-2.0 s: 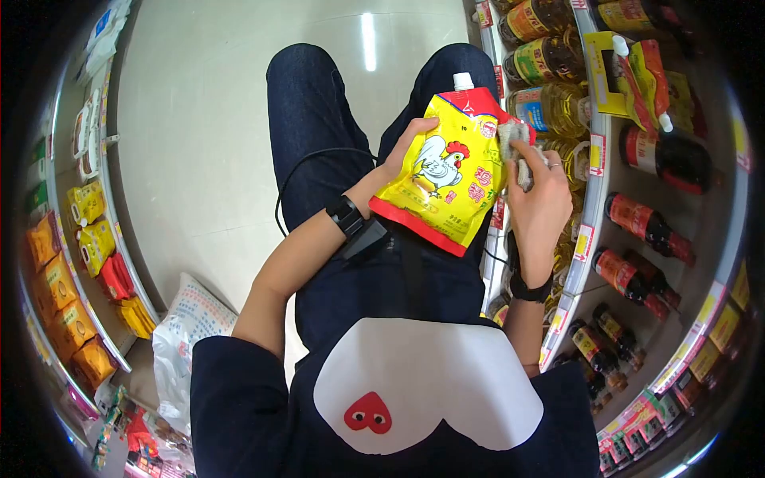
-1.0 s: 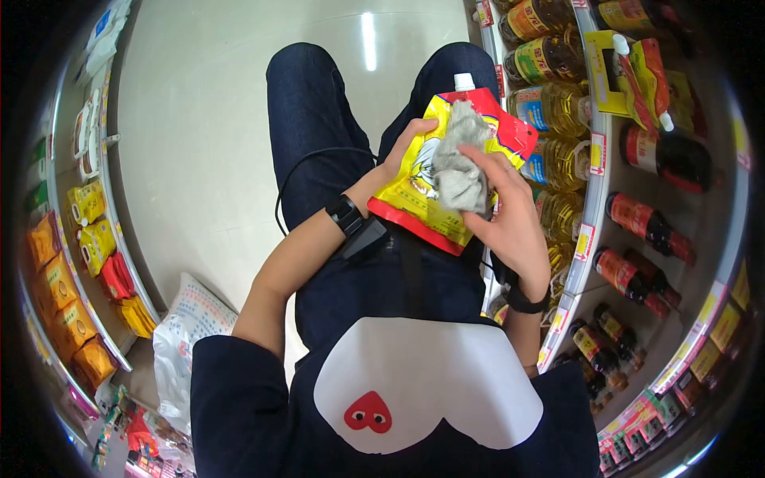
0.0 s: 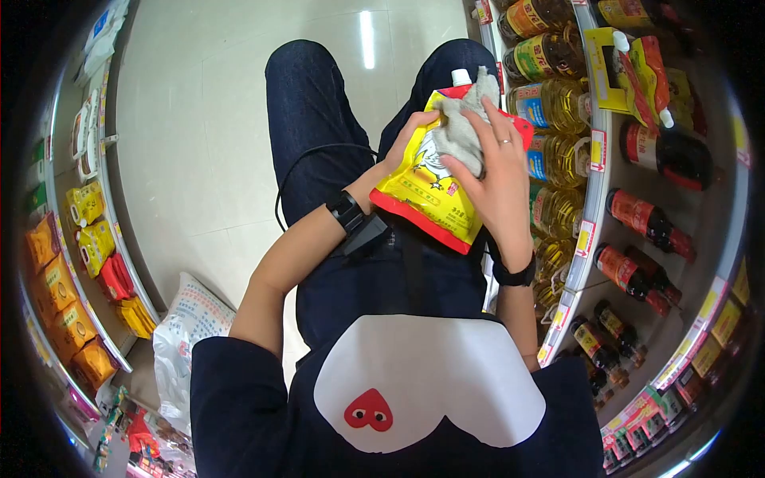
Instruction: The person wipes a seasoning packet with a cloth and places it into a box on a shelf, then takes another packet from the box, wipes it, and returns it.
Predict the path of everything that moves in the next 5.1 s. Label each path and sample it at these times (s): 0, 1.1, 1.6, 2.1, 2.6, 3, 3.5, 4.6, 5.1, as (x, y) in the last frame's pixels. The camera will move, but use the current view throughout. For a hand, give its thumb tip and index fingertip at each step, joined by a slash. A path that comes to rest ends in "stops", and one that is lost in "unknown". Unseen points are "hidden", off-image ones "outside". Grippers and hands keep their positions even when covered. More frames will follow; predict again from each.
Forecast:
gray cloth: (467, 124) (464, 212) (495, 164) (457, 199) (468, 162) (507, 173) (502, 169) (447, 178) (450, 162)
right hand: (454, 158)/(469, 113) (461, 230)/(470, 202) (490, 184)/(537, 146) (462, 220)/(472, 184) (475, 200)/(529, 142) (535, 216)/(559, 178) (526, 218)/(564, 180) (436, 235)/(427, 175) (433, 207)/(438, 146)

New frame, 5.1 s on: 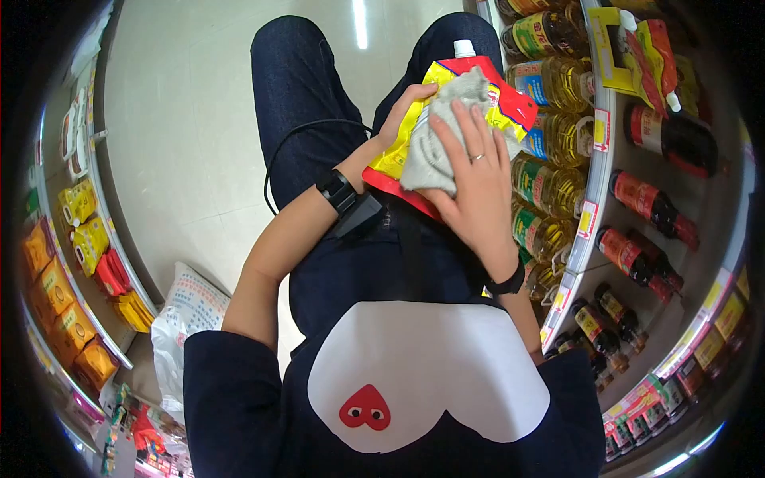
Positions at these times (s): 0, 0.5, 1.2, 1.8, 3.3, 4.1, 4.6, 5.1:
gray cloth: (449, 136) (478, 97) (481, 102) (436, 147) (441, 135) (444, 98) (422, 139) (431, 93)
left hand: (428, 84)/(461, 97) (432, 79)/(461, 96) (434, 84)/(462, 101) (414, 97)/(435, 95) unknown
right hand: (431, 184)/(436, 119) (458, 127)/(485, 72) (459, 129)/(496, 74) (404, 206)/(416, 131) (417, 181)/(428, 124) (429, 134)/(440, 79) (414, 187)/(405, 119) (422, 141)/(424, 78)

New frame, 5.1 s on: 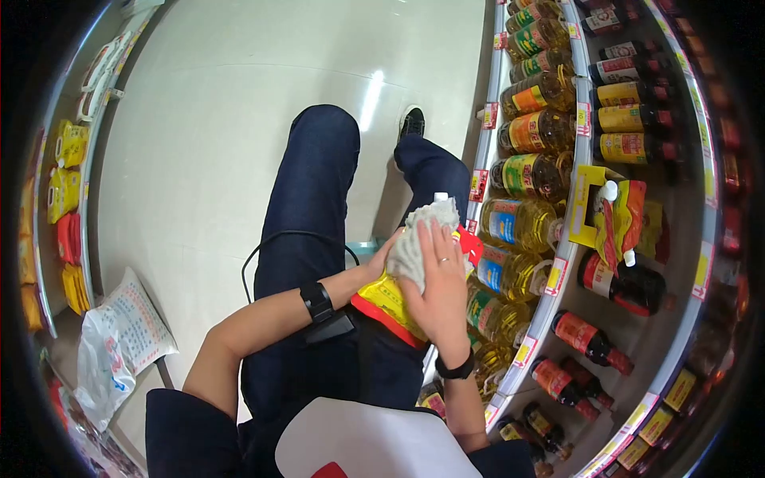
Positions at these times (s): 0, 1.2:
gray cloth: (422, 240) (449, 248)
right hand: (402, 279)/(420, 226) (446, 272)/(455, 236)

